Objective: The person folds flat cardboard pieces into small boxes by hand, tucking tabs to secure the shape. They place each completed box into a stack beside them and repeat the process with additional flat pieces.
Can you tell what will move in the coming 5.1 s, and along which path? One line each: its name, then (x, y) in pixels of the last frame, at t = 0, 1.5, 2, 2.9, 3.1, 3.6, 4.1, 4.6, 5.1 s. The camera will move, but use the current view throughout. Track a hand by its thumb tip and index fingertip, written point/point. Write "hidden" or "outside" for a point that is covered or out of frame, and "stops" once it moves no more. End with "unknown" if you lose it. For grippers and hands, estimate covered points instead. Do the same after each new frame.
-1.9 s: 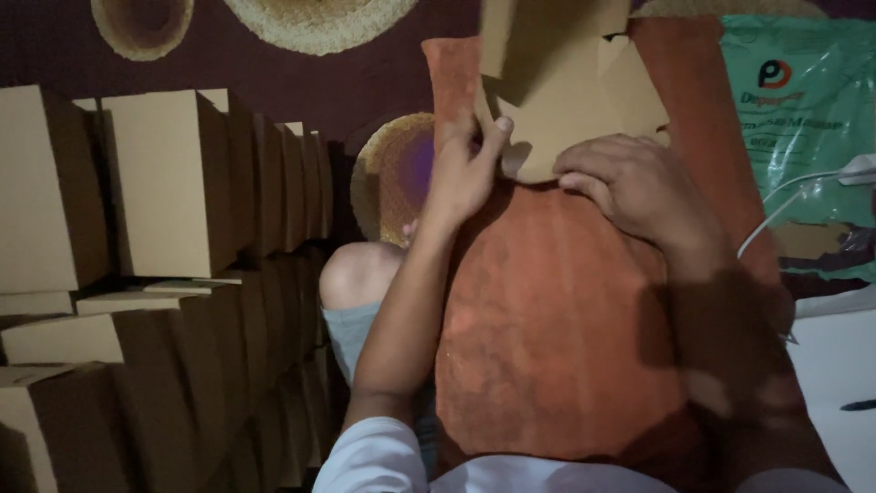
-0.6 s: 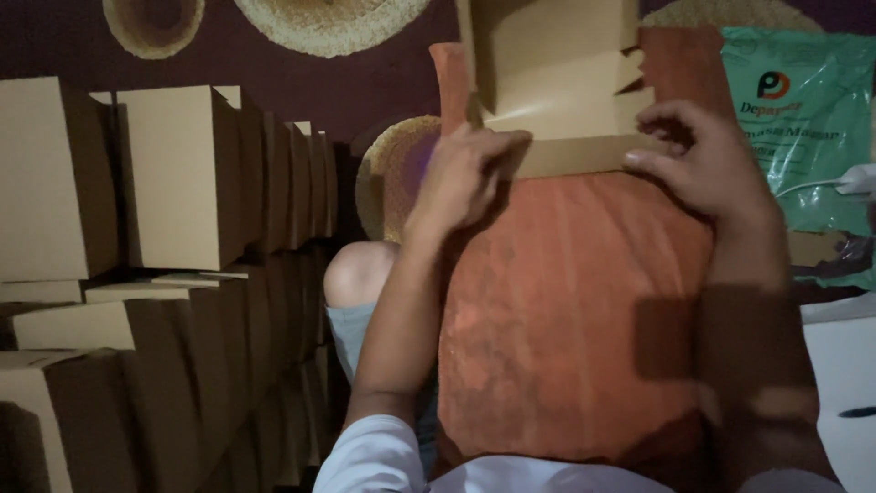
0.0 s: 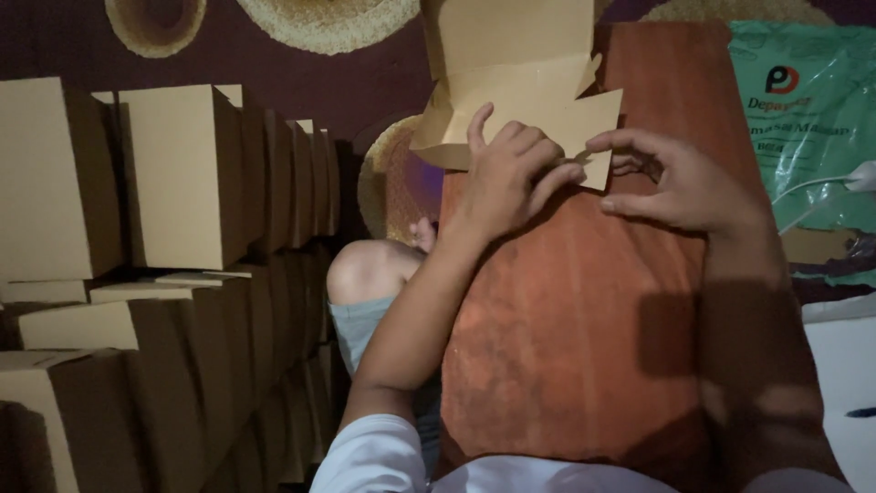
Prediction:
brown cardboard box: (517, 85) (688, 102) (677, 105) (673, 112) (673, 115) (697, 115) (688, 103) (685, 97) (649, 97)
left hand: (581, 168)/(555, 168) (558, 164)/(557, 158) (553, 171)/(542, 172) (566, 163)/(527, 151) (558, 155)/(514, 143) (561, 156)/(559, 137) (553, 156)/(558, 142) (553, 167)/(559, 157) (533, 139)/(514, 99)
right hand: (602, 204)/(592, 147) (594, 160)/(589, 161) (580, 161)/(577, 160) (583, 181)/(577, 154) (580, 181)/(574, 156) (573, 174)/(576, 159) (571, 170)/(562, 152) (580, 176)/(569, 162) (628, 173)/(618, 171)

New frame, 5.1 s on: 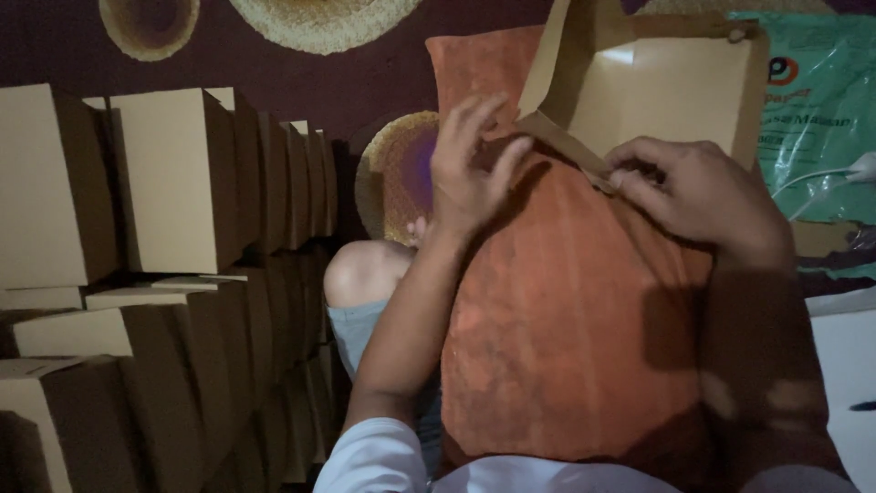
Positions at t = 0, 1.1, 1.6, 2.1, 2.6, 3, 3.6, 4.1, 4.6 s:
brown cardboard box: (643, 93) (583, 78) (541, 78) (509, 95) (508, 96) (511, 90) (566, 79) (591, 92) (528, 127)
left hand: (526, 137)/(506, 97) (533, 153)/(538, 155) (537, 153)/(543, 156) (543, 150)/(549, 149) (543, 151)/(549, 148) (547, 158)/(544, 133) (584, 186)/(574, 186) (465, 114)/(445, 82) (456, 108)/(455, 91)
right hand: (623, 171)/(613, 168) (587, 130)/(600, 122) (578, 132)/(622, 107) (571, 149)/(561, 150) (565, 160)/(556, 155) (577, 150)/(580, 144) (588, 137)/(598, 103) (679, 104)/(656, 60) (596, 179)/(599, 98)

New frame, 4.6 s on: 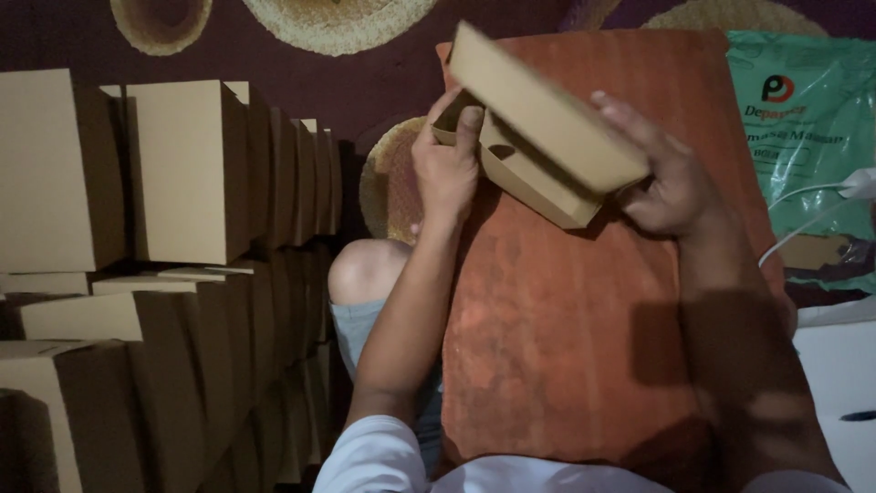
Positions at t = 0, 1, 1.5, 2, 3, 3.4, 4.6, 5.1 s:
brown cardboard box: (541, 130) (542, 122) (539, 104) (533, 106) (522, 132) (585, 141) (158, 177) (138, 139)
left hand: (471, 109)/(468, 94) (487, 126)/(427, 63) (559, 163)/(548, 134) (542, 145)/(538, 134) (577, 227)/(570, 130) (521, 161)/(500, 95) (193, 261)/(193, 235) (222, 182)/(179, 158)
right hand: (605, 182)/(611, 104) (591, 190)/(592, 122) (593, 181)/(607, 104) (600, 184)/(600, 111) (551, 207)/(587, 124) (635, 167)/(674, 118) (584, 173)/(579, 146) (594, 165)/(589, 143)

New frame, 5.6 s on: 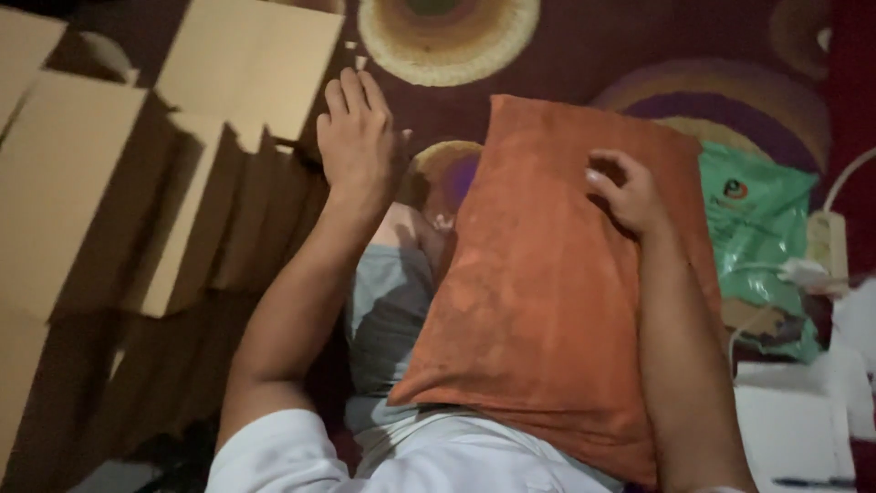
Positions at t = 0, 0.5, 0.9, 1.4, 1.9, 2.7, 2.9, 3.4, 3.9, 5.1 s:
left hand: (405, 136)/(355, 68) (644, 204)/(643, 198) (649, 245)/(641, 204) (622, 254)/(614, 213) (584, 273)/(588, 231) (507, 313)/(516, 268) (512, 311)/(519, 265) stops
right hand: (591, 172)/(590, 158) (631, 159)/(632, 141) (672, 161)/(675, 154) (717, 210)/(692, 235) (685, 285)/(701, 267) (742, 330)/(739, 324) (718, 310)/(712, 301) (806, 382)/(795, 356) (750, 335)/(748, 327) (733, 325)/(729, 308)

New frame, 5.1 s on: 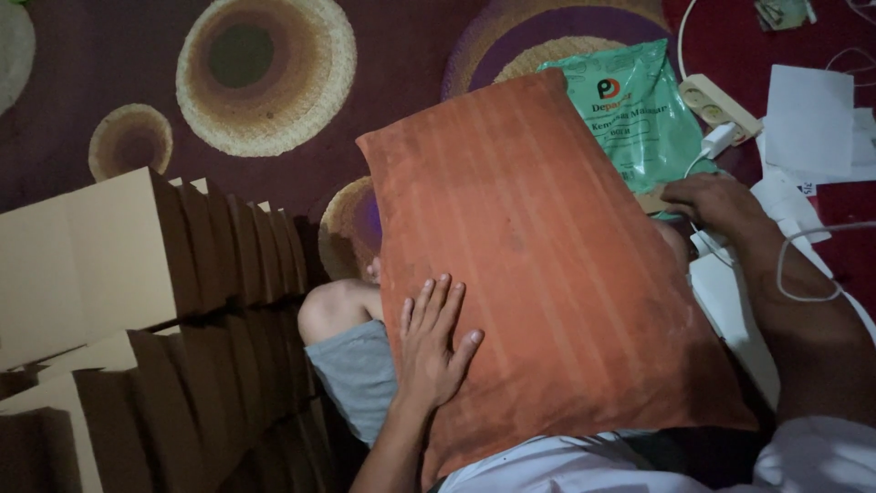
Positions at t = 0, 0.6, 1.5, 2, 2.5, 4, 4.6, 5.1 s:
flat die-cut cardboard sheet: hidden hidden hidden hidden (601, 87) outside (452, 154) (446, 104)
green plastic packaging bag: (627, 120) (628, 120) (617, 98) (606, 33) (604, 6) (605, 24) stops
left hand: (477, 332)/(460, 285) (476, 331)/(459, 285) (472, 325)/(456, 280) (473, 313)/(458, 273) (473, 306)/(458, 267) (426, 234)/(425, 212) (402, 200)/(387, 166) (392, 185)/(372, 158)
right hand: (671, 209)/(659, 195) (660, 205)/(645, 192) (628, 181)/(629, 176) (617, 106)/(615, 97) (637, 63)/(627, 62) (705, 98)/(694, 85) (487, 218)/(486, 194) (535, 141)/(543, 109)

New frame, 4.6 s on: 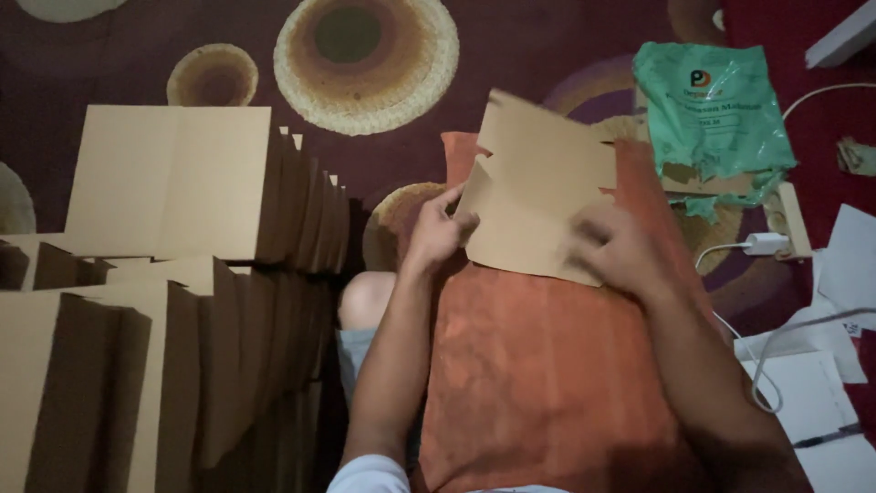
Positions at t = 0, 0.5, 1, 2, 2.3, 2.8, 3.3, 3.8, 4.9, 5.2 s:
flat die-cut cardboard sheet: (545, 189) (551, 140) (556, 138) (557, 138) (558, 139) (524, 165) (534, 167) (531, 157) (540, 154) (560, 161)
left hand: (479, 217)/(474, 180) (473, 199)/(461, 168) (470, 191)/(473, 178) (470, 189)/(472, 174) (488, 195)/(484, 173) (511, 237)/(499, 212) (481, 191)/(497, 196) (498, 217)/(496, 209) (494, 206)/(495, 215) (499, 215)/(498, 219)
right hand: (559, 261)/(563, 237) (621, 202)/(637, 175) (628, 195)/(644, 176) (630, 193)/(644, 168) (628, 194)/(642, 170) (612, 205)/(622, 176) (621, 200)/(630, 173) (620, 199)/(631, 174) (628, 201)/(623, 191) (600, 225)/(597, 205)

